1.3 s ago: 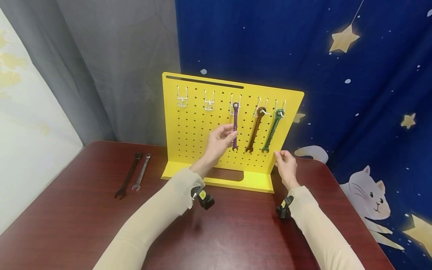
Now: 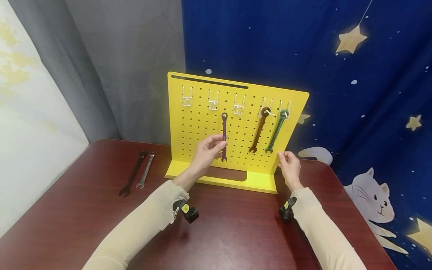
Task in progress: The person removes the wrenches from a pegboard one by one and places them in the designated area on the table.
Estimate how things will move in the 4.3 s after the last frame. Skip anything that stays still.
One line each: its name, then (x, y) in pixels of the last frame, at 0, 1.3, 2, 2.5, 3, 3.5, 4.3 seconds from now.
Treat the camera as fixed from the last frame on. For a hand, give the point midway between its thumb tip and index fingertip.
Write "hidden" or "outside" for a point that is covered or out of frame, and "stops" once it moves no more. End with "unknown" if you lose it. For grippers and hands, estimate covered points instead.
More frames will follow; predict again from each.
purple wrench: (224, 137) (194, 149) (180, 154) (163, 157) (154, 160) (147, 161) (134, 163)
left hand: (222, 140) (191, 151) (175, 156) (159, 159) (149, 161) (142, 162) (130, 162)

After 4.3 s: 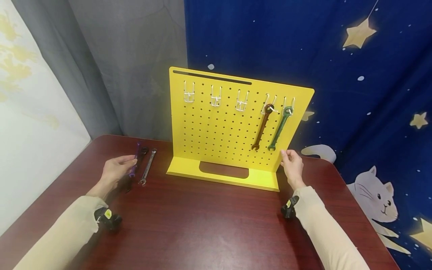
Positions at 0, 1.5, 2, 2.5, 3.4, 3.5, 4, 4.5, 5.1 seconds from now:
purple wrench: (135, 160) (126, 163) stops
left hand: (131, 159) (121, 163) stops

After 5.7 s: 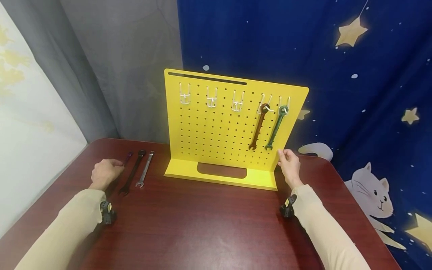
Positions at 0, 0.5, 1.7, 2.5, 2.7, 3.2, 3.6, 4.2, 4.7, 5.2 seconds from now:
left hand: (117, 166) (131, 154) (203, 150) (228, 143) (232, 142) (238, 140) (242, 139) (247, 137) (252, 136) (255, 136)

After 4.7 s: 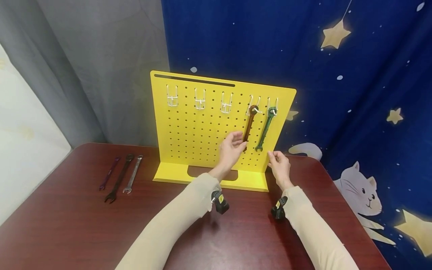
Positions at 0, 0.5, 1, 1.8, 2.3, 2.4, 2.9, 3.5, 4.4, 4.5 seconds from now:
red wrench: (248, 128) (250, 130) (248, 131) (251, 133) (254, 135) (254, 135) (253, 135) (254, 134) (259, 138) (259, 138)
left hand: (241, 138) (244, 137) (245, 138) (248, 139) (251, 141) (252, 141) (250, 141) (251, 140) (257, 143) (257, 143)

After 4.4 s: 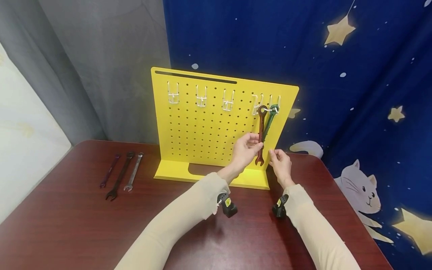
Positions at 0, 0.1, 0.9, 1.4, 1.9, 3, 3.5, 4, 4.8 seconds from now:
red wrench: (261, 136) (261, 136) (269, 138) (261, 144) (240, 149) (201, 158) (182, 163) (163, 165) (133, 168)
left hand: (259, 141) (259, 141) (266, 144) (258, 149) (237, 152) (197, 161) (178, 164) (159, 165) (127, 168)

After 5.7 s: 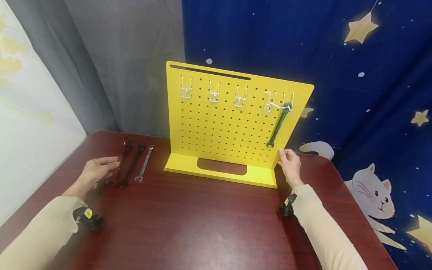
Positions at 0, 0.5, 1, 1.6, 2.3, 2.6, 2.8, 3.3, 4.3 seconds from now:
red wrench: (119, 162) (113, 163) (110, 164) (109, 164) (108, 163) (107, 163) (107, 163) (107, 164) hidden
left hand: (116, 162) (108, 163) (105, 162) (104, 162) (105, 164) (104, 164) (104, 163) (104, 163) (123, 149)

